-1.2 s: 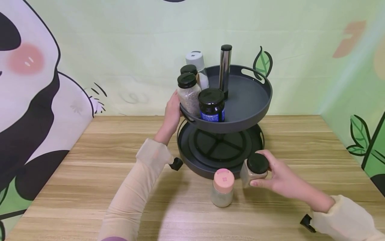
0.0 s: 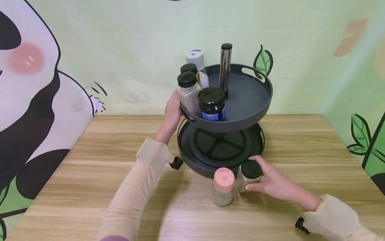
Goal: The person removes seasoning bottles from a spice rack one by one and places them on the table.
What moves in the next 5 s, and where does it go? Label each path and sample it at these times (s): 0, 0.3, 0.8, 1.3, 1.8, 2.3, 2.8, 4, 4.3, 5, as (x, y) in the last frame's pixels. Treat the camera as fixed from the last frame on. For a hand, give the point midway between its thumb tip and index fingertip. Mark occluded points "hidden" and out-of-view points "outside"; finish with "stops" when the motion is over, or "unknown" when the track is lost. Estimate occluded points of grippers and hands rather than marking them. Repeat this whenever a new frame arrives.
right hand: (238, 170) (237, 172) (236, 173) (236, 173) (236, 173) (236, 174) (237, 173) (242, 168) (243, 166) (245, 157)

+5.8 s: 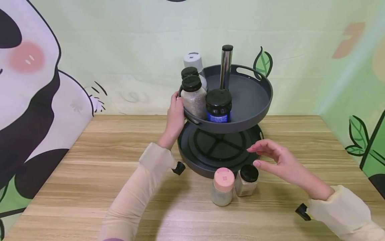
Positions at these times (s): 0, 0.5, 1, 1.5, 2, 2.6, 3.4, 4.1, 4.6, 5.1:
dark jar with blue label: (218, 107) (221, 107) (225, 108) (229, 108) stops
right hand: (246, 153) (248, 149) (250, 147) (250, 143) (251, 129) (250, 114) (235, 102) (224, 103) stops

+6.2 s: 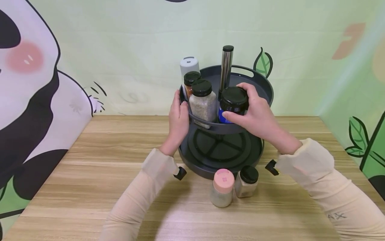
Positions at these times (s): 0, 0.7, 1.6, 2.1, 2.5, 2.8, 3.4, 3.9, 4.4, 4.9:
dark jar with blue label: (233, 106) (234, 100) (241, 99) (247, 104) (254, 111) (256, 116) (264, 125) (269, 130) (272, 135) (275, 141)
right hand: (226, 102) (228, 95) (233, 95) (238, 100) (243, 106) (246, 111) (253, 120) (258, 126) (261, 131) (264, 136)

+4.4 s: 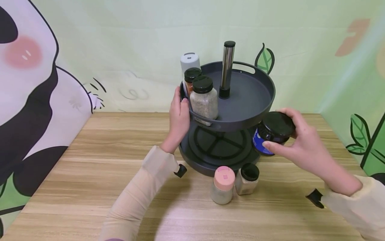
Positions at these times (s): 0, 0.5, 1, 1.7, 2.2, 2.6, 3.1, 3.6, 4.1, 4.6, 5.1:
dark jar with blue label: (274, 133) (276, 139) (279, 144) (278, 154) (273, 162) (270, 165) (268, 169) stops
right hand: (263, 129) (265, 134) (268, 139) (267, 148) (262, 154) (259, 158) (256, 163) (256, 164) stops

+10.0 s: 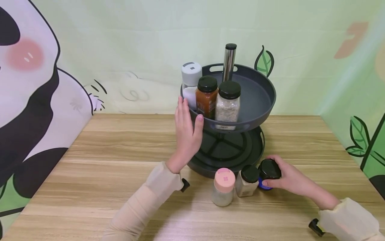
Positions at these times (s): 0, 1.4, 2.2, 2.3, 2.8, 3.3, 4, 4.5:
left hand: (191, 107) (187, 102) stops
right hand: (256, 167) (260, 151) (261, 144) (261, 143) (262, 134) (258, 129) (254, 118) (247, 116)

